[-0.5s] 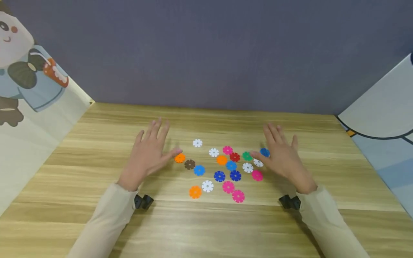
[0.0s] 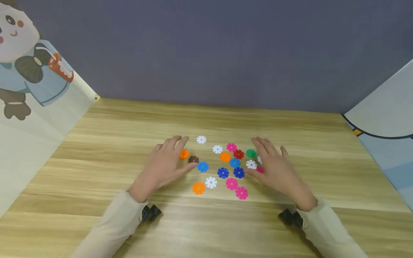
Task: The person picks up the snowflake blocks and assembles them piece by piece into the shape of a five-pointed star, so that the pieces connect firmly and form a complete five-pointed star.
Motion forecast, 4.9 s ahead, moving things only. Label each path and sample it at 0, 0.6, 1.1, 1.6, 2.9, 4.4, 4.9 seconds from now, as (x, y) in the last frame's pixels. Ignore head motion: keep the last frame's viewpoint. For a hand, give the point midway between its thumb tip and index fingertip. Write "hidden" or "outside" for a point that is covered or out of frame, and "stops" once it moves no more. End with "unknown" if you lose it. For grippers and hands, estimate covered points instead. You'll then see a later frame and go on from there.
orange snowflake block: (199, 188) (199, 188) (199, 194) (198, 192) (215, 166) (217, 172) (217, 171)
pink snowflake block: (241, 193) (241, 193) (242, 202) (244, 200) (225, 165) (222, 169) (221, 169)
left hand: (193, 151) (205, 186) (200, 197) (200, 197) (215, 166) (216, 170) (216, 170)
right hand: (251, 155) (241, 190) (243, 204) (244, 205) (227, 165) (225, 171) (225, 171)

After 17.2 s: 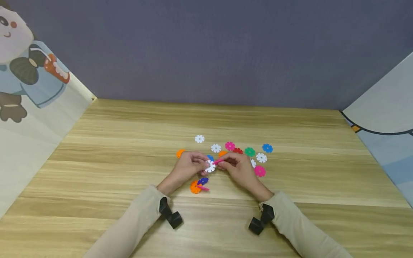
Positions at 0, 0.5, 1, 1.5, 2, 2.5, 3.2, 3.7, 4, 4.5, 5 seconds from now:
white snowflake block: (210, 166) (209, 168) (208, 167) (208, 164) (204, 158) (202, 156) (203, 155) (203, 155) (204, 155) stops
pink snowflake block: (218, 162) (216, 163) (216, 163) (215, 160) (210, 153) (205, 148) (204, 147) (206, 147) (207, 147) (208, 148) (210, 151)
left hand: (211, 165) (211, 166) (210, 165) (209, 162) (205, 157) (203, 155) (203, 155) (204, 156) (204, 155) (204, 155) (206, 157)
right hand: (219, 165) (216, 167) (216, 166) (217, 162) (216, 158) (211, 157) (211, 162) (216, 162) (218, 160) (217, 158) (214, 159)

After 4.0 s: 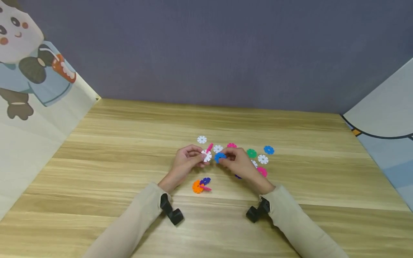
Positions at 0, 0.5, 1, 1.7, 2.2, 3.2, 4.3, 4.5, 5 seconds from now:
white snowflake block: (206, 156) (206, 156) (207, 158) (207, 158) (200, 157) (187, 175) (189, 179) stops
pink snowflake block: (210, 148) (211, 148) (212, 152) (213, 151) (207, 152) (193, 169) stops
light blue snowflake block: (220, 158) (218, 156) (216, 158) (215, 157) (207, 159) (195, 176) stops
left hand: (207, 155) (206, 155) (208, 158) (207, 157) (201, 155) (185, 175) (186, 167) (191, 161) (195, 161)
right hand: (220, 161) (219, 158) (216, 159) (217, 159) (227, 150) (230, 154) (228, 157) stops

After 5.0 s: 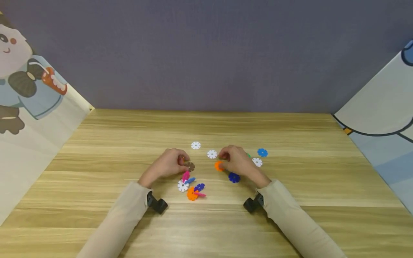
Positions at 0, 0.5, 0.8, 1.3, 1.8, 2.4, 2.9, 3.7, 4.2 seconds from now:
brown snowflake block: (190, 167) (190, 167) (191, 167) (190, 163) (190, 154) (196, 150) (202, 153) (204, 155) (206, 157)
orange snowflake block: (219, 166) (219, 166) (220, 166) (219, 162) (218, 154) (218, 150) (212, 154) stops
left hand: (189, 167) (189, 169) (190, 169) (189, 166) (190, 155) (197, 151) (203, 154) (205, 156) (208, 158)
right hand: (220, 164) (219, 166) (221, 167) (222, 162) (221, 153) (222, 151) (216, 154) stops

